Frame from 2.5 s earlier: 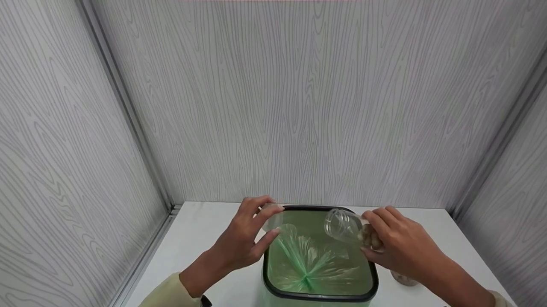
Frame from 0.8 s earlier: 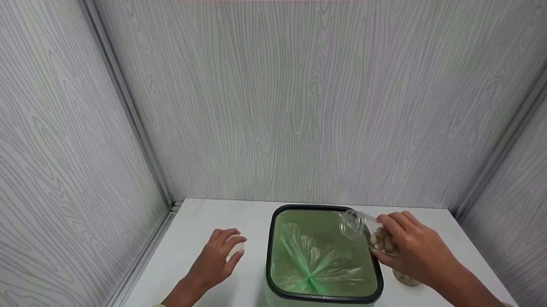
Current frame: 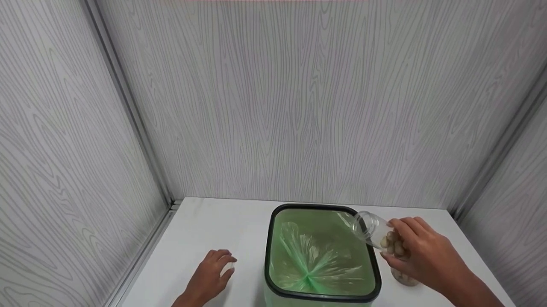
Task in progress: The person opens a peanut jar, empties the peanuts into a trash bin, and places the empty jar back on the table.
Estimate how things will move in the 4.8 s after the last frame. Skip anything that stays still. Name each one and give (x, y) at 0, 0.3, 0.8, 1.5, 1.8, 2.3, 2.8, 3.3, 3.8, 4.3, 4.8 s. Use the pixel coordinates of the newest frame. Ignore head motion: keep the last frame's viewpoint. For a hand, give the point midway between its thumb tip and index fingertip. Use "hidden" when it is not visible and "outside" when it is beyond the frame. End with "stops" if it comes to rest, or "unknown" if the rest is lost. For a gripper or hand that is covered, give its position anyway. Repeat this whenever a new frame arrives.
clear plastic jar lid: (226, 267) (223, 272) (221, 278) (223, 281) (223, 282) (223, 282) hidden hidden hidden hidden hidden
left hand: (231, 261) (227, 268) (226, 274) (229, 277) (229, 278) (230, 278) (233, 269) (235, 258) (241, 248) (249, 242) (257, 242)

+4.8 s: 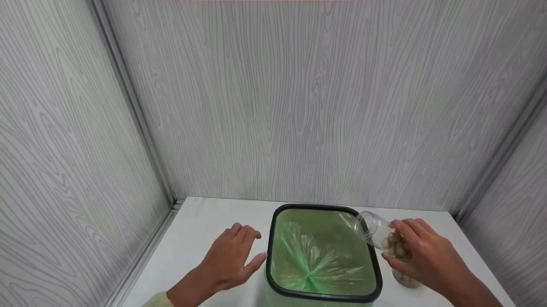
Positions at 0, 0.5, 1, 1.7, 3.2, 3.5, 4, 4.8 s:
tall clear plastic peanut jar: (391, 240) (391, 238) (391, 237) (390, 227) (386, 220) (388, 220) (390, 220) (395, 220)
right hand: (385, 238) (385, 236) (385, 233) (381, 225) (377, 216) (377, 216) (378, 216) (379, 210)

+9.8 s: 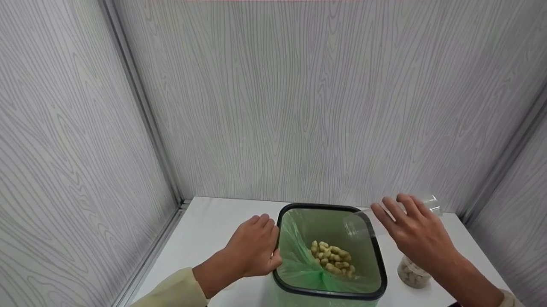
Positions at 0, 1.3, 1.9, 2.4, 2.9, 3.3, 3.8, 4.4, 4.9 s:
tall clear plastic peanut jar: (392, 217) (392, 219) (397, 218) (404, 218) (407, 219) (407, 224) (412, 232) (414, 244) (411, 251)
right hand: (380, 207) (380, 212) (383, 212) (392, 214) (399, 218) (402, 223) (406, 231) (410, 238) (406, 245)

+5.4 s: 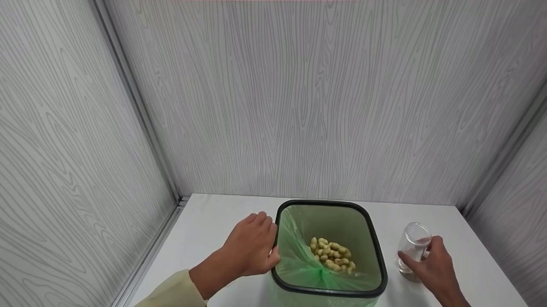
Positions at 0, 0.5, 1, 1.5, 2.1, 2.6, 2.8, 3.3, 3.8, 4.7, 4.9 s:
tall clear plastic peanut jar: (412, 249) (408, 254) (405, 261) (403, 268) stops
right hand: (407, 244) (402, 250) (400, 254) (398, 258) (397, 257) (398, 258) (398, 260) (396, 265) (394, 269) (405, 275) (411, 278)

